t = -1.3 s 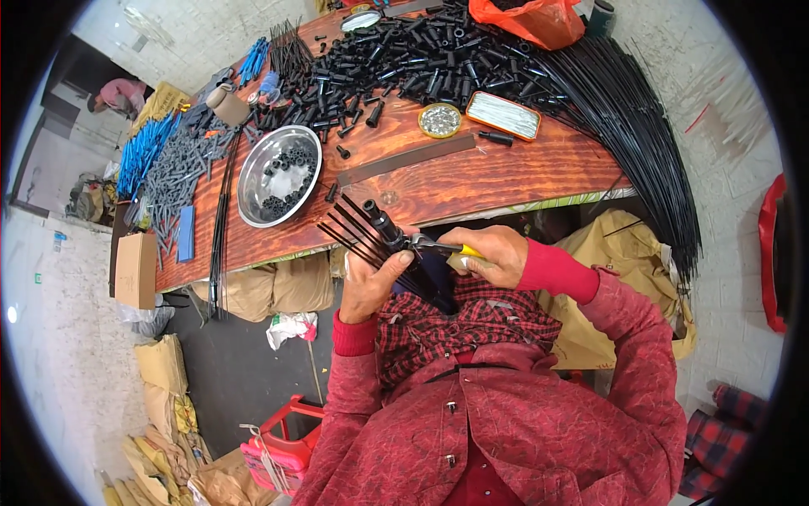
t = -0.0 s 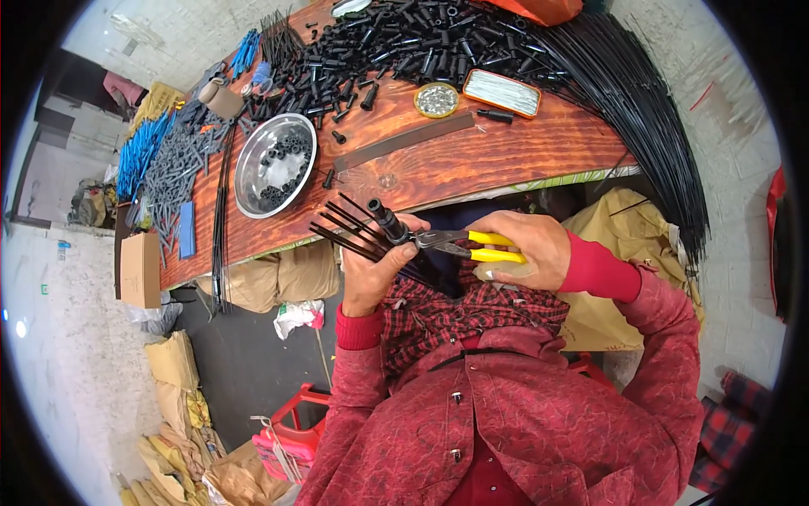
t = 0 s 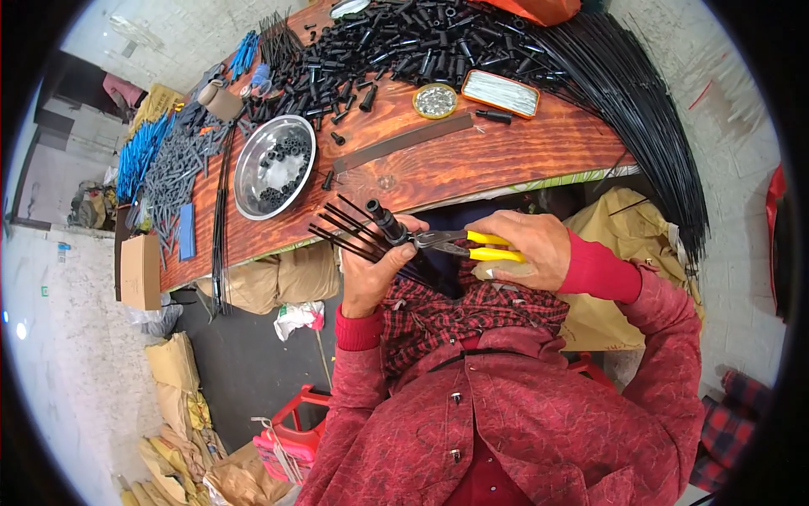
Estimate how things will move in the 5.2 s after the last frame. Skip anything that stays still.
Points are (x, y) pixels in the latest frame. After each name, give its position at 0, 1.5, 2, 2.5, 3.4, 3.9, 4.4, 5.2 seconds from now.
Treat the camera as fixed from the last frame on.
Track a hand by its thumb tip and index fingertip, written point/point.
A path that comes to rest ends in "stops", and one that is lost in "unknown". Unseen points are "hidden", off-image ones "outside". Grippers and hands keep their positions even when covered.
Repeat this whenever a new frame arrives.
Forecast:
yellow-handled pliers: (469, 245) (475, 232) (473, 252) (449, 264) (458, 267) (463, 261) (468, 235) (473, 265)
left hand: (419, 247)/(416, 225) (422, 241)/(426, 217) (427, 250)/(431, 223) (403, 252)/(407, 227) (411, 254)/(414, 230) (415, 252)/(420, 226) (413, 242)/(390, 205) (421, 250)/(425, 222)
right hand: (490, 274)/(480, 234) (501, 258)/(497, 222) (501, 242)/(485, 279) (474, 246)/(445, 298) (486, 247)/(456, 305) (490, 240)/(464, 297) (485, 268)/(482, 213) (505, 261)/(480, 299)

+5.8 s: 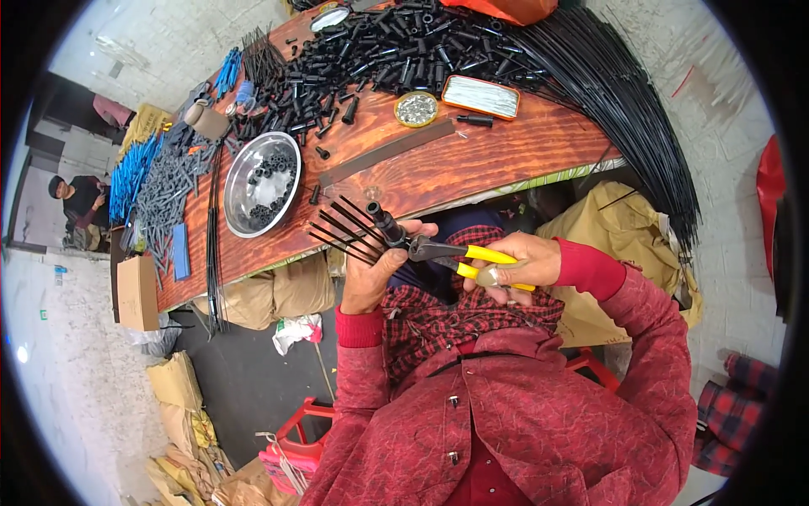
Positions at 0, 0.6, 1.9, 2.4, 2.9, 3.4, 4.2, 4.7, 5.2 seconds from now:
black umbrella rib assembly: (394, 244) (390, 243) (383, 241) (383, 244) (381, 240) (381, 240) (373, 242) (375, 239) (372, 235)
yellow-handled pliers: (464, 259) (459, 253) (450, 252) (452, 250) (448, 249) (448, 247) (439, 255) (448, 242) (455, 236)
left hand: (408, 251)/(416, 222) (407, 252)/(410, 219) (395, 248)/(398, 222) (397, 251)/(399, 222) (394, 247)/(395, 223) (394, 246)/(396, 222) (384, 249)/(385, 221) (385, 245)/(387, 217) (378, 240)/(382, 203)
right hand: (486, 280)/(471, 286) (482, 271)/(461, 261) (473, 261)/(457, 265) (478, 262)/(460, 265) (473, 260)/(457, 263) (474, 254)/(457, 261) (453, 266)/(447, 275) (464, 254)/(459, 271) (469, 252)/(455, 260)

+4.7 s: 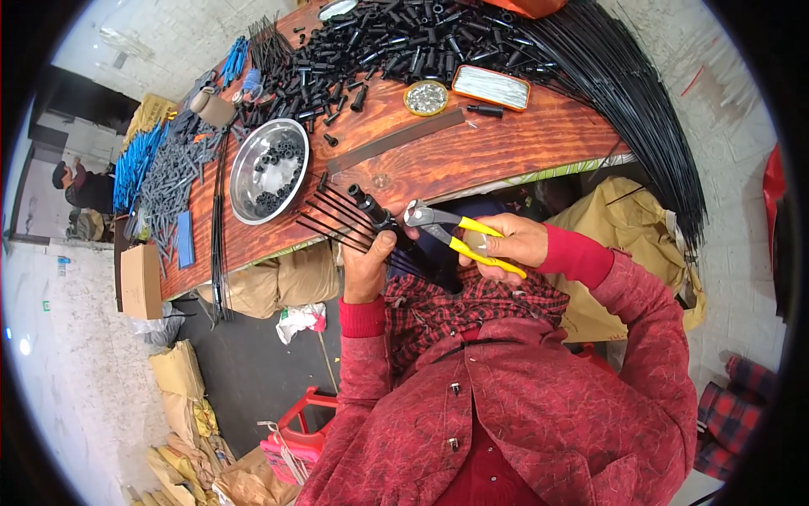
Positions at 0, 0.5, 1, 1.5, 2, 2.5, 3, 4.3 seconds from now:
black umbrella rib assembly: (383, 229) (380, 225) (381, 222) (385, 221) (389, 222) (380, 216) (377, 180) (397, 204)
yellow-handled pliers: (456, 233) (463, 227) (465, 219) (454, 233) (458, 234) (467, 221) (466, 206) (480, 215)
left hand: (393, 235)/(395, 207) (386, 229)/(390, 192) (367, 214)/(383, 186) (376, 219)/(389, 191) (383, 220)/(393, 193) (374, 220)/(394, 191) (378, 178)/(397, 167) (393, 202)/(418, 180)
right hand: (472, 245)/(466, 263) (478, 243)/(463, 251) (479, 237)/(459, 243) (471, 248)/(457, 247) (474, 250)/(461, 249) (481, 234)/(462, 237) (477, 220)/(463, 226) (496, 234)/(484, 233)

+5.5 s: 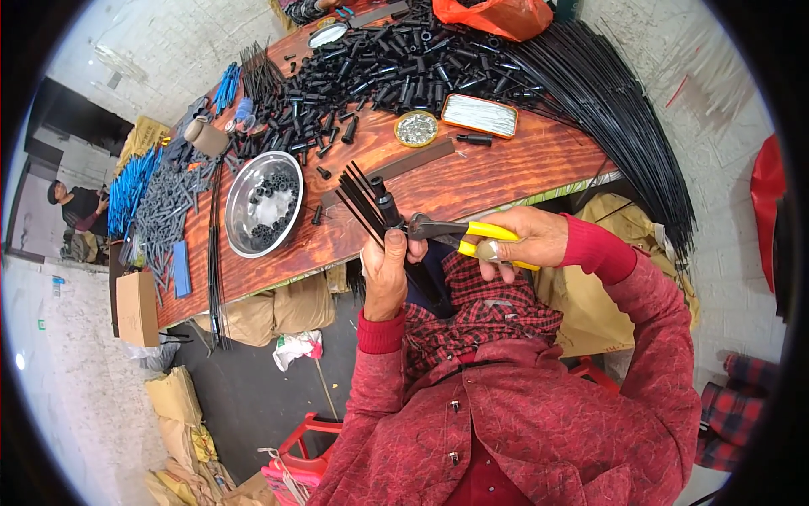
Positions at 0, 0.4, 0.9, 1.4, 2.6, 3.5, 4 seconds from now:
black umbrella rib assembly: (393, 229) (392, 232) (388, 233) (371, 230) (360, 221) (377, 209) (368, 215)
yellow-handled pliers: (464, 238) (462, 241) (459, 242) (461, 234) (430, 138) (414, 128) (411, 134)
left hand: (392, 228)/(412, 223) (392, 232)/(410, 221) (387, 232)/(405, 212) (370, 229)/(386, 212) (367, 221)/(383, 211) (377, 210)/(394, 199) (372, 216)/(388, 207)
right hand: (481, 252)/(467, 250) (482, 253)/(470, 259) (479, 259)/(464, 260) (479, 252)/(463, 252) (433, 148)/(440, 140) (420, 133)/(414, 124) (422, 136)/(416, 128)

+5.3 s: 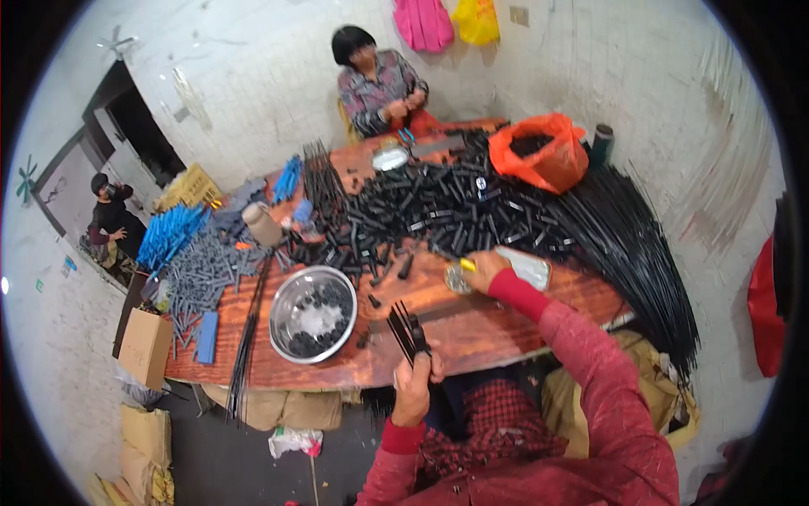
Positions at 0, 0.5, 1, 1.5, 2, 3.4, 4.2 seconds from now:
black umbrella rib assembly: (418, 350) (427, 353) (433, 365) (436, 367) (438, 367) (438, 366) (430, 367)
yellow-handled pliers: (466, 263) (482, 287) (474, 342) (474, 339) (474, 338) (471, 335) (465, 336)
left hand: (421, 350)/(435, 344) (429, 355)/(445, 345) (433, 366)/(447, 349) (440, 369)/(449, 351) (444, 370)/(449, 351) (445, 368)/(449, 349) (436, 369)/(442, 347)
right hand: (462, 278)/(470, 270) (479, 304)/(478, 313) (461, 365)/(459, 367) (459, 364)/(450, 361) (461, 361)/(452, 359) (459, 358)/(456, 361) (452, 360)/(444, 359)

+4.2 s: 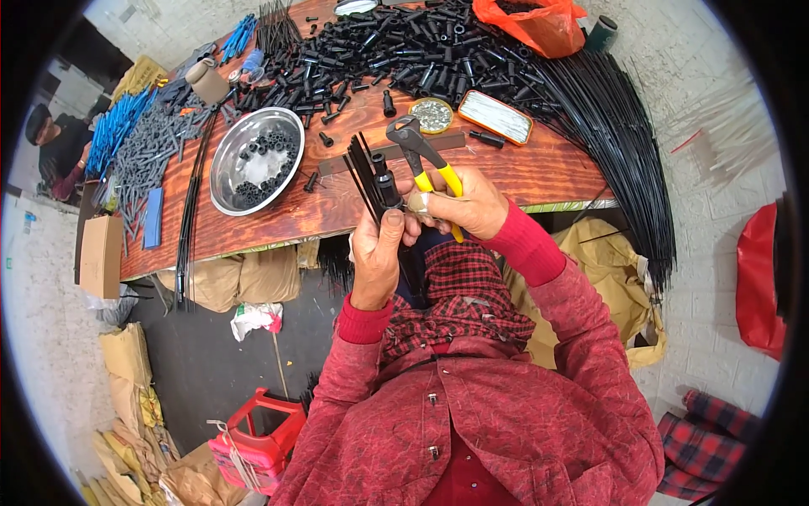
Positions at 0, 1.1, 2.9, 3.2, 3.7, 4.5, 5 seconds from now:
black umbrella rib assembly: (389, 209) (388, 228) (388, 230) (389, 232) (382, 233) (375, 215) (384, 220)
yellow-handled pliers: (434, 171) (427, 224) (460, 234) (460, 234) (453, 238) (427, 231) (434, 220)
left hand: (396, 210)/(405, 186) (415, 227)/(403, 192) (414, 235)/(407, 202) (416, 236)/(404, 200) (406, 241)/(401, 210) (401, 231)/(389, 201) (400, 229)/(397, 212)
right hand: (417, 198)/(406, 200) (432, 236)/(433, 217) (471, 254)/(459, 253) (471, 254)/(457, 256) (444, 256)/(447, 261) (428, 242)/(425, 219) (421, 233)/(427, 220)

